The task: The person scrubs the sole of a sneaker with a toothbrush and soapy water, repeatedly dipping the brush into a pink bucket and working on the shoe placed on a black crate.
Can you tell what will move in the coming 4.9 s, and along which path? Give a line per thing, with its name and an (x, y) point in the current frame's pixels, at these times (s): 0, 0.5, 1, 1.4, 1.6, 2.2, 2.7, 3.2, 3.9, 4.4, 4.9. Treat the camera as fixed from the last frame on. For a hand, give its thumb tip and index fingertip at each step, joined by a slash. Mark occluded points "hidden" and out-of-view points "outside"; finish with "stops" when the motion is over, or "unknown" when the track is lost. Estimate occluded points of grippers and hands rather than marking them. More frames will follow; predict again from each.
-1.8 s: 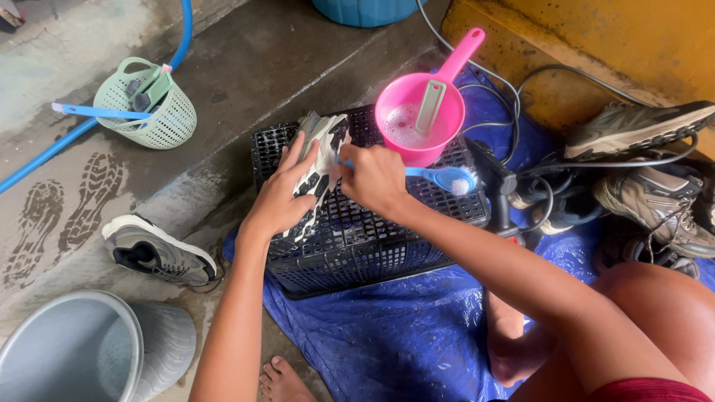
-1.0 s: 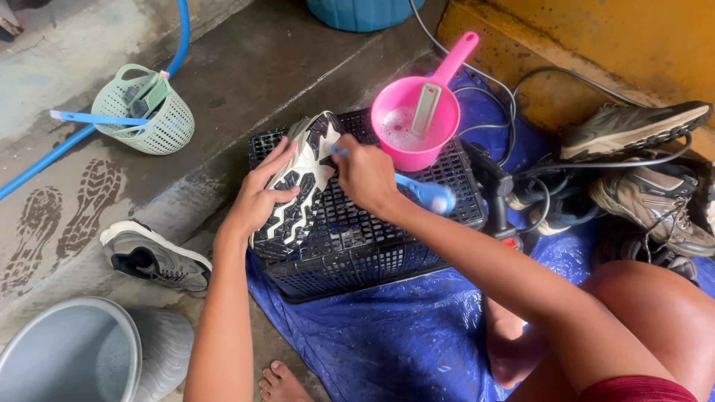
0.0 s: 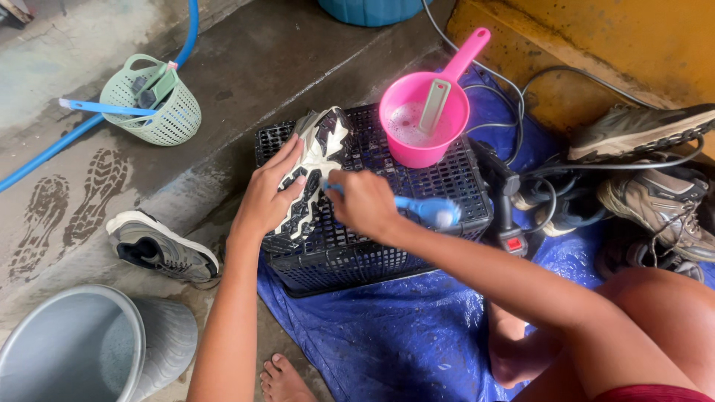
grey sneaker with black and white sole: (305, 179) (305, 176) (312, 177) (314, 176) (315, 174) (327, 142) (313, 179) (310, 199) (295, 199) (300, 203) (300, 203)
blue long-handled scrub brush: (395, 201) (398, 187) (461, 107) (455, 108) (449, 130) (443, 132) (458, 133) (447, 140) (469, 126) (402, 173) (401, 168)
left hand: (304, 179)/(304, 141) (311, 187)/(300, 140) (305, 208)/(327, 172) (317, 205)/(313, 135) (312, 199)/(305, 155) (321, 129)/(310, 94) (308, 141)/(291, 92) (318, 167)/(310, 126) (320, 192)/(297, 118) (322, 191)/(310, 128) (319, 189)/(311, 129)
right hand: (333, 196)/(331, 190) (336, 180)/(339, 174) (402, 122)/(402, 113) (396, 128)/(395, 113) (360, 109)/(364, 115) (362, 77)/(332, 55) (407, 142)/(410, 135) (406, 142)/(402, 137) (402, 114)/(399, 110) (335, 167)/(339, 163) (335, 167)/(341, 166)

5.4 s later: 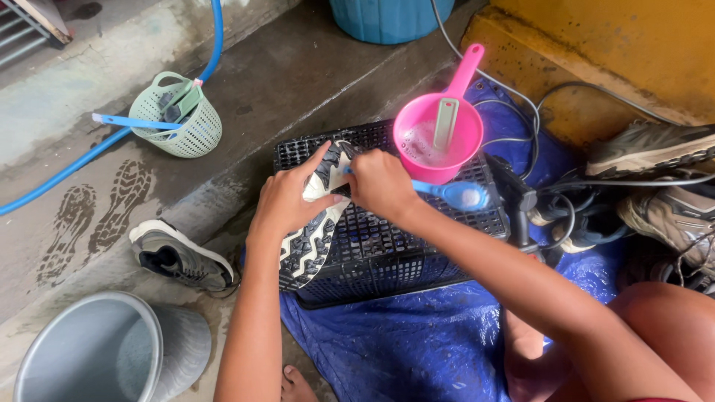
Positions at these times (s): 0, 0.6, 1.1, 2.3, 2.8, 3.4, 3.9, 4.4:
blue long-handled scrub brush: (417, 185) (420, 174) (418, 179) (423, 168) (423, 168) (422, 168) (424, 161) (419, 169)

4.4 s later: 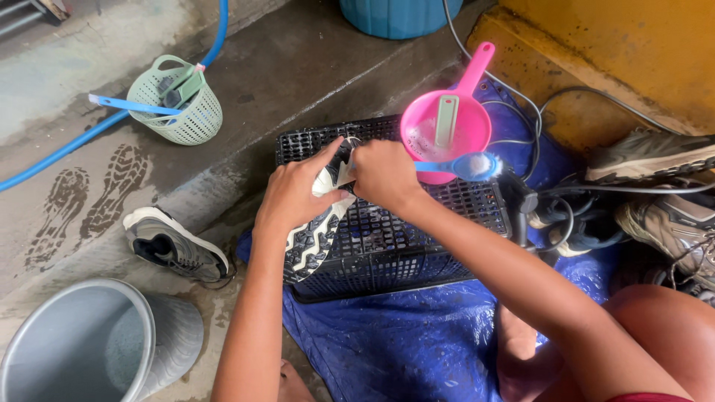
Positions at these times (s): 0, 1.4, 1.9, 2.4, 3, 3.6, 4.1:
blue long-handled scrub brush: (425, 166) (482, 140) (496, 131) (456, 135) (424, 175) (421, 190) (423, 188)
left hand: (338, 196)/(340, 139) (344, 204)/(323, 132) (335, 215)/(337, 130) (348, 210)/(331, 134) (339, 213)/(346, 133) (340, 208)/(349, 138) (342, 207)/(351, 139)
right hand: (357, 178)/(366, 171) (411, 133)/(418, 125) (434, 152)/(433, 143) (370, 157)/(371, 148) (352, 175)/(356, 170) (352, 189)/(356, 184) (351, 183)/(355, 178)

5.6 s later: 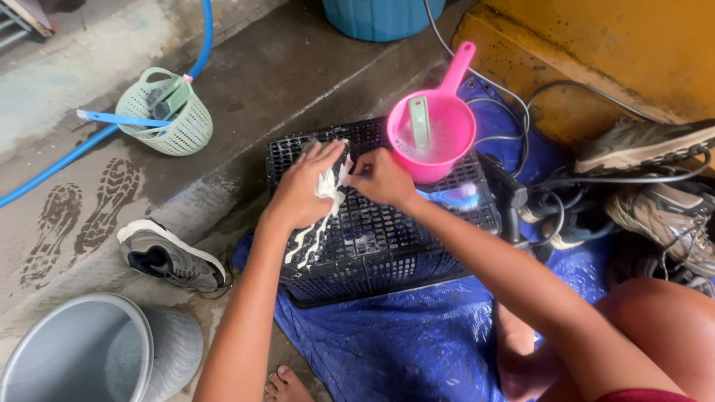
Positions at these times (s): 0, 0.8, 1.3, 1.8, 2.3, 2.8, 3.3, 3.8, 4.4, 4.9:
blue long-handled scrub brush: (416, 192) (409, 192) (411, 187) (407, 189) (410, 180) (403, 200) (408, 189) (412, 186) (413, 191) (414, 179)
right hand: (346, 179)/(350, 176) (347, 185)/(348, 181) (348, 177)/(351, 173) (345, 184)/(346, 180) (342, 184)/(343, 177) (347, 176)/(348, 171) (348, 174)/(351, 172) (344, 180)/(346, 174) (358, 178)/(359, 172) (367, 181)/(360, 178)

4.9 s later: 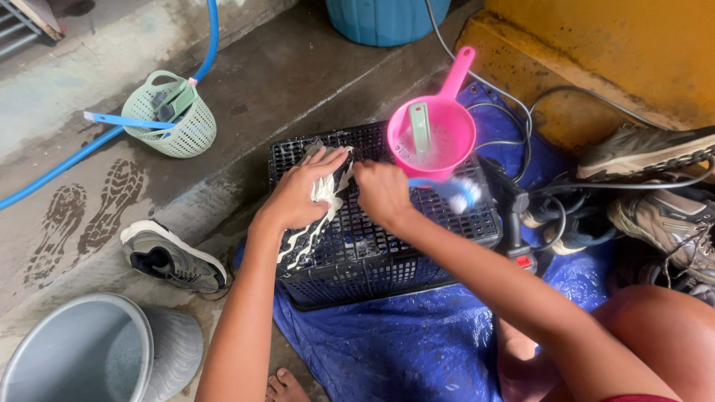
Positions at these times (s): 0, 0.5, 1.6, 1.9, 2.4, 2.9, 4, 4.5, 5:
grey sneaker with black and white sole: (315, 207) (316, 205) (319, 202) (318, 203) (316, 202) (313, 196) (330, 178) stops
blue long-handled scrub brush: (416, 182) (411, 189) (418, 185) (416, 186) (416, 202) (440, 168) (404, 135) (479, 104) (485, 132)
left hand: (325, 206)/(349, 152) (325, 205)/(348, 151) (322, 204)/(347, 147) (323, 204)/(347, 151) (326, 201)/(350, 151) (333, 194)/(331, 140) (344, 190)/(294, 113) (345, 191)/(294, 133) (345, 177)/(303, 125)
right hand: (369, 183)/(362, 180) (353, 191)/(346, 189) (352, 192)/(349, 186) (356, 193)/(355, 187) (351, 180)/(354, 172) (372, 148)/(371, 136) (352, 110)/(349, 112) (416, 128)/(422, 135) (422, 153)/(422, 150)

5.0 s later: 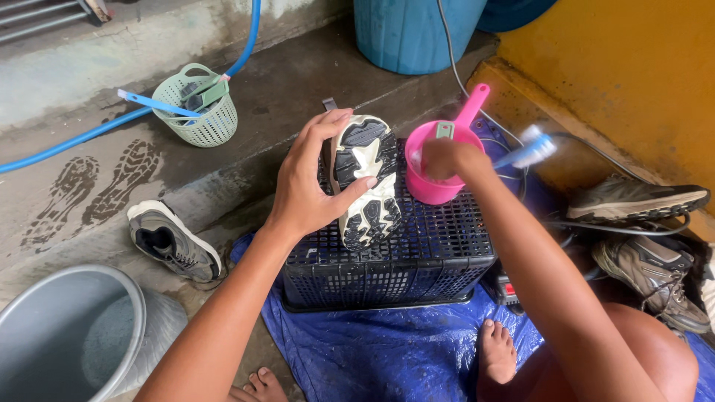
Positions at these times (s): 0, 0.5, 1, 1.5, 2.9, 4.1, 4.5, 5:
grey sneaker with black and white sole: (364, 181) (357, 179) (358, 186) (346, 161) (336, 163) stops
blue long-handled scrub brush: (494, 164) (459, 106) (447, 119) (460, 150) (443, 168) stops
left hand: (377, 178)/(348, 126) (369, 174)/(332, 117) (381, 177)/(340, 135) (369, 197)/(342, 121) (349, 198)/(338, 117) (353, 207)/(345, 125) (345, 205)/(344, 125) (343, 204)/(342, 128)
right hand: (433, 175)/(433, 173) (367, 135)/(365, 149) (348, 145)/(355, 138) (374, 131)/(369, 132) (362, 192)/(366, 184) (359, 204)/(359, 195) (360, 204)/(361, 196) (362, 197)/(366, 193)

